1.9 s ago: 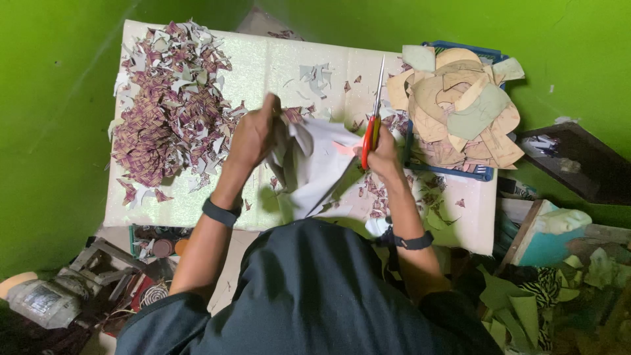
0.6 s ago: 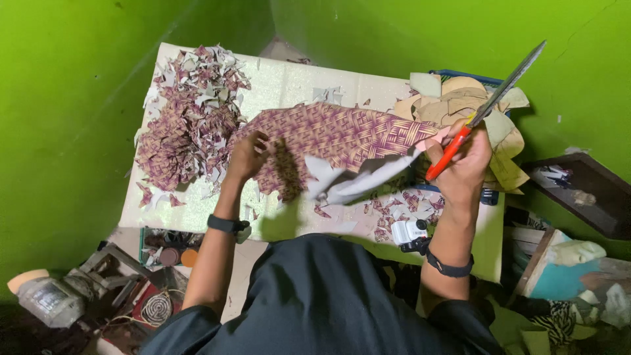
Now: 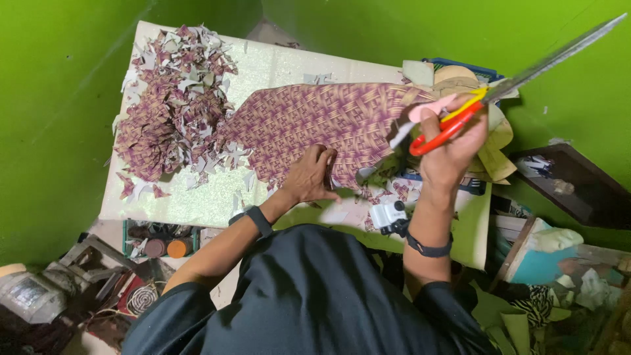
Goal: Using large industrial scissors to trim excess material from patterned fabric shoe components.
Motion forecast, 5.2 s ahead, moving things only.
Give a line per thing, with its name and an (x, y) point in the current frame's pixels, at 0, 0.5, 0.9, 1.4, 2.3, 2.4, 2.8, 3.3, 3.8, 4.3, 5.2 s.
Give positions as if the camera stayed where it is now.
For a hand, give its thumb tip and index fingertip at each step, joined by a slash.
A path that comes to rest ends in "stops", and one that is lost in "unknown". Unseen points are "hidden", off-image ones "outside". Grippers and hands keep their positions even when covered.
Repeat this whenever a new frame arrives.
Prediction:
large scissors with red and yellow handles: (483, 99) (480, 96) (462, 108) (457, 110) (469, 119) (470, 117) (472, 116) (384, 127) (289, 130) (272, 131) (266, 119)
purple patterned fabric sheet with white backing: (320, 128) (328, 124) (329, 130) (330, 129) (333, 133) (334, 133) (336, 137) (287, 139) (241, 139) (227, 134) (225, 122)
small pink pattern template: (432, 108) (439, 108) (420, 121) (416, 120) (435, 134) (438, 134) (432, 135) (338, 151) (273, 168) (255, 168) (252, 157)
left hand: (341, 205)/(334, 151) (296, 151)/(300, 140) (280, 130)/(266, 117) (263, 121)/(272, 123) (273, 127)/(281, 128) (275, 129)/(282, 129) (291, 132)/(297, 130) (302, 157)/(305, 149) (262, 183)/(273, 169) (248, 182)/(256, 164) (244, 151)/(260, 155)
right hand: (426, 114)/(454, 105) (433, 113)/(456, 103) (418, 124)/(440, 118) (412, 127)/(433, 120) (434, 136)/(457, 126) (439, 135)/(460, 126) (452, 139)/(467, 131) (352, 149)/(368, 141) (286, 158)/(290, 143) (272, 161)/(275, 140) (267, 146)/(273, 128)

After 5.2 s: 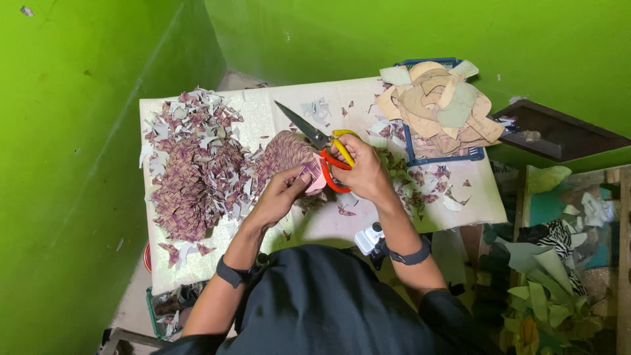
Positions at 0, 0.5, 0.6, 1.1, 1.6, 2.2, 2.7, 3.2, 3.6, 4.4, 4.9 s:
large scissors with red and yellow handles: (324, 145) (352, 133) (349, 136) (361, 136) (353, 140) (345, 156) (345, 156) (353, 150) (358, 149) (358, 136) (355, 138)
small pink pattern template: (318, 180) (332, 166) (332, 168) (331, 159) (322, 156) (324, 162) (320, 160) (318, 161) (321, 165) (319, 152) (316, 153)
left hand: (311, 178)/(322, 178) (315, 172)/(320, 166) (317, 173)/(322, 169) (313, 166)/(321, 158) (323, 173)/(322, 166) (330, 182)/(329, 163) (319, 167)/(324, 174) (315, 166)/(320, 174) (319, 172)/(323, 178) (310, 159)/(327, 175) (296, 160)/(301, 160)
right hand: (330, 168)/(332, 151) (344, 154)/(350, 141) (345, 156)/(351, 144) (342, 154)/(355, 145) (335, 159)/(343, 147) (331, 173)/(342, 168) (330, 173)/(341, 169) (337, 166)/(341, 163) (333, 171)/(347, 160) (332, 162)/(346, 152) (328, 163)/(342, 153)

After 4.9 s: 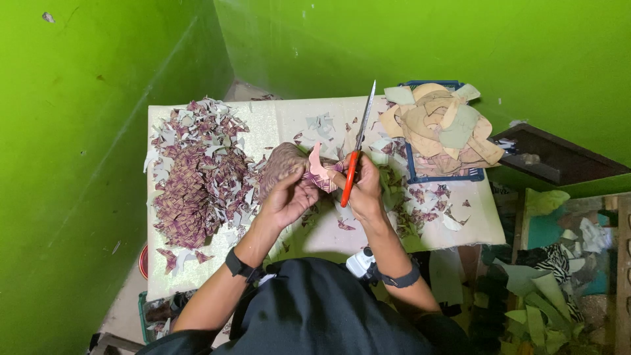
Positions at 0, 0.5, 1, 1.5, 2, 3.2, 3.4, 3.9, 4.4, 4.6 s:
large scissors with red and yellow handles: (357, 150) (354, 155) (351, 166) (362, 163) (358, 164) (362, 172) (364, 181) (370, 224) (355, 234) (351, 234)
purple patterned fabric sheet with white backing: (294, 166) (294, 166) (304, 171) (307, 171) (305, 172) (307, 175) (304, 173) (281, 163) (284, 172) (285, 174)
small pink pattern template: (317, 164) (318, 173) (322, 182) (318, 183) (316, 182) (313, 185) (306, 182) (286, 166) (291, 182) (293, 187)
left hand: (297, 170)/(303, 170) (302, 171)/(309, 169) (321, 182)/(311, 168) (320, 189)/(303, 174) (318, 186)/(302, 175) (319, 194)/(308, 170) (313, 192)/(301, 170) (294, 175)/(276, 153) (297, 193)/(278, 171) (299, 198)/(277, 181)
right hand: (329, 174)/(344, 165) (332, 183)/(344, 173) (334, 192)/(345, 179) (338, 186)/(350, 178) (330, 191)/(349, 179) (336, 194)/(350, 186) (348, 197)/(355, 192) (376, 244)/(361, 234) (360, 249)/(347, 239) (355, 251)/(342, 240)

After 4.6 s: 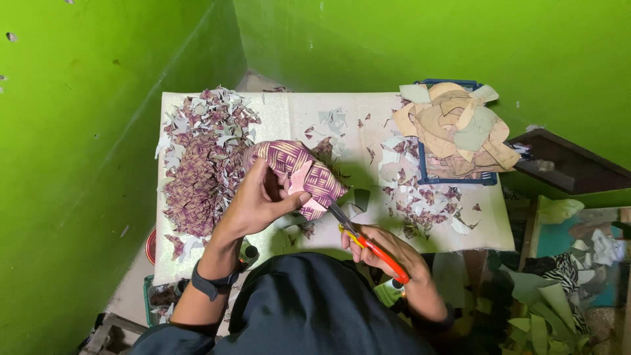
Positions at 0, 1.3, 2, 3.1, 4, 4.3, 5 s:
purple patterned fabric sheet with white backing: (294, 172) (290, 176) (287, 175) (289, 179) (290, 180) (287, 181) (281, 181)
small pink pattern template: (301, 184) (303, 193) (298, 191) (305, 196) (312, 200) stops
left hand: (306, 196)/(285, 178) (307, 209)/(286, 185) (302, 206)/(286, 181) (310, 214)/(290, 191) (316, 215)/(301, 189) (318, 216)/(305, 188) (322, 207)/(305, 174)
right hand: (359, 252)/(347, 240) (358, 261)/(354, 239) (358, 253)/(363, 261) (363, 272)/(369, 255) (346, 264)/(360, 257) (353, 266)/(352, 254) (347, 258)/(345, 255)

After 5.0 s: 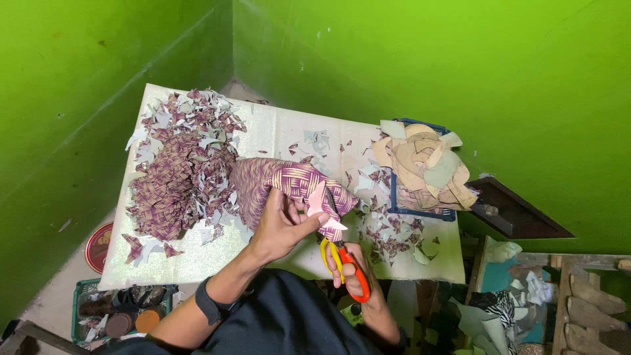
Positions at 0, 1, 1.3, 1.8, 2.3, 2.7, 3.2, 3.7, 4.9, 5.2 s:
purple patterned fabric sheet with white backing: (288, 185) (288, 187) (287, 186) (285, 187) (282, 186) (280, 189) (280, 190) (282, 189) (289, 190) (293, 197)
small pink pattern template: (318, 205) (322, 205) (322, 206) (323, 207) (319, 206) (319, 208) (321, 211) (320, 211) (297, 220) (298, 228)
left hand: (324, 216)/(311, 182) (329, 216)/(314, 186) (327, 219)/(313, 186) (327, 220)/(312, 186) (323, 218)/(307, 185) (325, 222)/(311, 188) (327, 225)/(312, 189) (323, 227)/(309, 193) (291, 234)/(292, 207) (292, 244)/(291, 218)
right hand: (341, 269)/(334, 266) (350, 268)/(325, 260) (357, 262)/(322, 255) (350, 266)/(323, 257) (346, 252)/(322, 264) (352, 260)/(322, 265) (355, 268)/(325, 268) (359, 265)/(324, 269) (370, 273)/(344, 273) (363, 278)/(335, 272)

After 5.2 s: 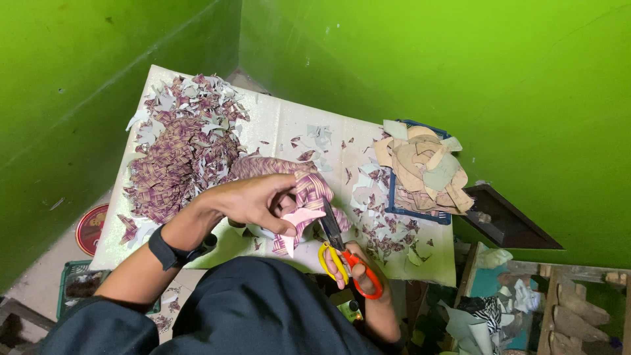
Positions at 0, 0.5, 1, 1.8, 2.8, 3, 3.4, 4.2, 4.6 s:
large scissors with red and yellow handles: (338, 247) (335, 254) (333, 258) (337, 228) (330, 227) (328, 226) (324, 229) (365, 196) (360, 192)
purple patterned fabric sheet with white backing: (296, 187) (289, 210) (287, 216) (277, 216) (267, 207) (267, 206) (273, 209) (290, 216) (290, 216)
small pink pattern template: (299, 219) (289, 225) (288, 238) (305, 206) (297, 209) (292, 211) (291, 208) (283, 174) (291, 158)
left hand: (292, 234)/(293, 209) (278, 237)/(295, 219) (274, 251)/(298, 238) (290, 216)/(308, 209) (288, 216)/(304, 211) (284, 217)/(304, 211) (281, 214)/(293, 205) (279, 191)/(300, 153) (297, 167)/(280, 132)
right hand: (362, 272)/(332, 265) (365, 281)/(338, 276) (364, 286)/(333, 278) (354, 241)/(340, 255) (355, 227)/(337, 249) (357, 226)/(337, 247) (360, 226)/(337, 246) (403, 194)/(353, 218) (329, 212)/(343, 208)

